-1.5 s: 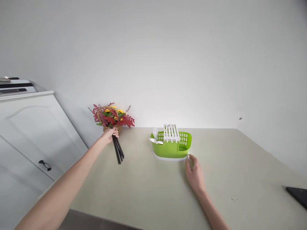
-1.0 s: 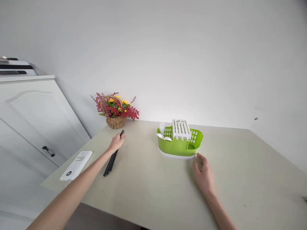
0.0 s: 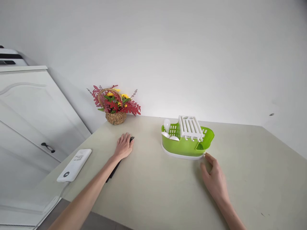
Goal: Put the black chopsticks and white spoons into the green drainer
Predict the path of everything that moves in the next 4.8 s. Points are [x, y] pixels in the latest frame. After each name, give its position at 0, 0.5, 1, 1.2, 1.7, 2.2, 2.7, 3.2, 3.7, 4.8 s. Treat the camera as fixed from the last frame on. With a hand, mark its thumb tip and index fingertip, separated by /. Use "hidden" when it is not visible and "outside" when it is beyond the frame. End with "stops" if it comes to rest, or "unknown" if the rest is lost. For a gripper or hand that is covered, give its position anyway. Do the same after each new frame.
bunch of black chopsticks: [118, 162] [129, 142] stops
bunch of white spoons: [168, 132] [168, 132] [169, 129] [168, 131] [167, 132] [168, 128] [170, 125] [170, 105] hidden [134, 161]
left hand: [133, 141]/[132, 136] [166, 141]/[163, 121] [179, 137]/[176, 128] [179, 136]/[174, 135] [177, 135]/[172, 136] [176, 125]/[167, 132] [177, 114]/[165, 122] [171, 86]/[162, 100] unknown

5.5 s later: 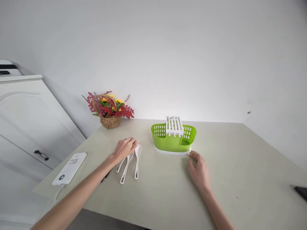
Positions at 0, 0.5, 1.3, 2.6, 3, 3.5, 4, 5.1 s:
bunch of black chopsticks: [106, 175] [106, 175] [106, 175] [106, 175] [106, 175] [112, 160] hidden [115, 152]
green drainer: [173, 137] [174, 137] [139, 127] [133, 129] stops
left hand: [138, 141]/[136, 144] [191, 132]/[183, 119] [137, 118]/[139, 111] [155, 199]/[148, 215] [121, 184]/[121, 197] [109, 171]/[105, 164] unknown
right hand: [191, 160]/[191, 153] [192, 160]/[191, 154] [191, 160]/[191, 154] [190, 185]/[187, 180] stops

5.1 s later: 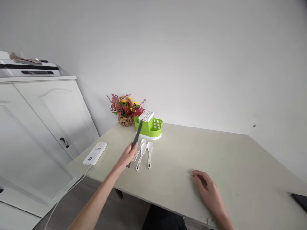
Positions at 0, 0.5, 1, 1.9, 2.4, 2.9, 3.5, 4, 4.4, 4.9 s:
bunch of black chopsticks: [135, 142] [165, 146] [177, 152] [179, 154] [175, 158] [173, 161] [173, 163] [173, 163] [173, 167] [173, 167]
bunch of white spoons: [144, 153] [144, 153] [144, 153] [144, 153] [144, 153] [144, 153] [144, 153] [144, 153] [144, 153] [147, 147]
left hand: [138, 143]/[137, 149] [175, 152]/[167, 161] [183, 157]/[172, 165] [180, 168]/[179, 170] [175, 178]/[173, 161] [179, 179]/[173, 163] [182, 183]/[181, 168] [174, 182]/[177, 166] [149, 158]/[140, 149] [152, 156]/[145, 147]
right hand: [196, 176]/[193, 175] [196, 176]/[193, 175] [196, 175]/[193, 174] [177, 146]/[174, 153] [169, 157]/[173, 155] [176, 155]/[177, 151] [189, 168]/[189, 164] [192, 172]/[191, 168] stops

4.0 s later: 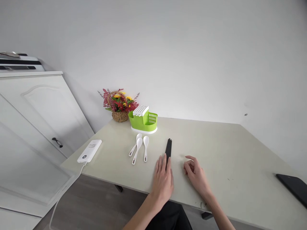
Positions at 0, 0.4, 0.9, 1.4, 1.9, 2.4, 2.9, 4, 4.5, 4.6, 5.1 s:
bunch of white spoons: [139, 147] [139, 147] [142, 142] [142, 141] [140, 141] [140, 141] [183, 151] [190, 154] [190, 151] [190, 151] [192, 152]
left hand: [169, 173]/[172, 159] [144, 153]/[135, 144] [147, 150]/[140, 142] [146, 148]/[140, 141] [136, 147]/[136, 143] [136, 147]/[136, 148] [180, 155]/[179, 163] [190, 158]/[187, 165] [192, 160]/[188, 163] [191, 159]/[186, 160] [194, 161]/[189, 159]
right hand: [186, 163]/[185, 159] [186, 163]/[185, 160] [186, 163]/[185, 161] [186, 163]/[185, 161] [186, 163]/[184, 162] [186, 163]/[184, 163] [189, 157]/[184, 161] [189, 149]/[189, 158] [188, 143]/[191, 150] [188, 143]/[190, 148] [189, 150]/[191, 150]

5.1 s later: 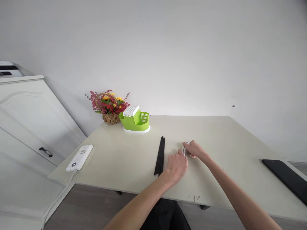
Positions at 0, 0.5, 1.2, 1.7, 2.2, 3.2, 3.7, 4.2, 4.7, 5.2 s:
bunch of white spoons: [185, 148] [186, 149] [189, 153] [186, 156] stops
green drainer: [135, 120] [135, 120] [135, 120] [137, 120] [140, 120] [178, 124] stops
pair of black chopsticks: hidden hidden hidden hidden hidden hidden hidden [158, 155] [152, 154] [152, 149]
left hand: [186, 157]/[181, 155] [190, 162]/[184, 152] [191, 165]/[185, 151] [133, 117]/[130, 112] [140, 117]/[138, 110] [182, 122]/[183, 114] [155, 160]/[154, 164] [154, 165]/[154, 166] [147, 163]/[146, 162] [149, 160]/[149, 162]
right hand: [182, 147]/[184, 146] [183, 141]/[189, 145] [200, 148]/[200, 147] [212, 162]/[209, 159] [211, 161]/[208, 159] [210, 162]/[208, 161] stops

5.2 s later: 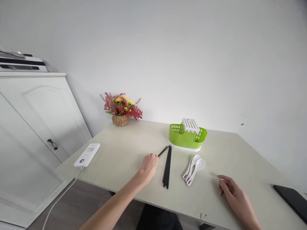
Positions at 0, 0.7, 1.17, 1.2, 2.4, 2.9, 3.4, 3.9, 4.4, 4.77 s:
pair of black chopsticks: [159, 155] [153, 149] [156, 153] [157, 153] [180, 122] stops
left hand: [155, 166]/[156, 168] [154, 160]/[153, 159] [155, 164]/[155, 163] [155, 164]/[156, 163] [151, 164]/[152, 161] [152, 165]/[155, 167] [153, 164]/[155, 168] [154, 164]/[155, 169] stops
right hand: [220, 181]/[218, 178] [205, 166]/[202, 164] [158, 151]/[158, 142] [156, 150]/[156, 141] [194, 108]/[192, 112] [184, 106]/[186, 110] [181, 114]/[185, 112] [186, 121]/[188, 119] [183, 136]/[181, 138] [170, 164]/[173, 167]

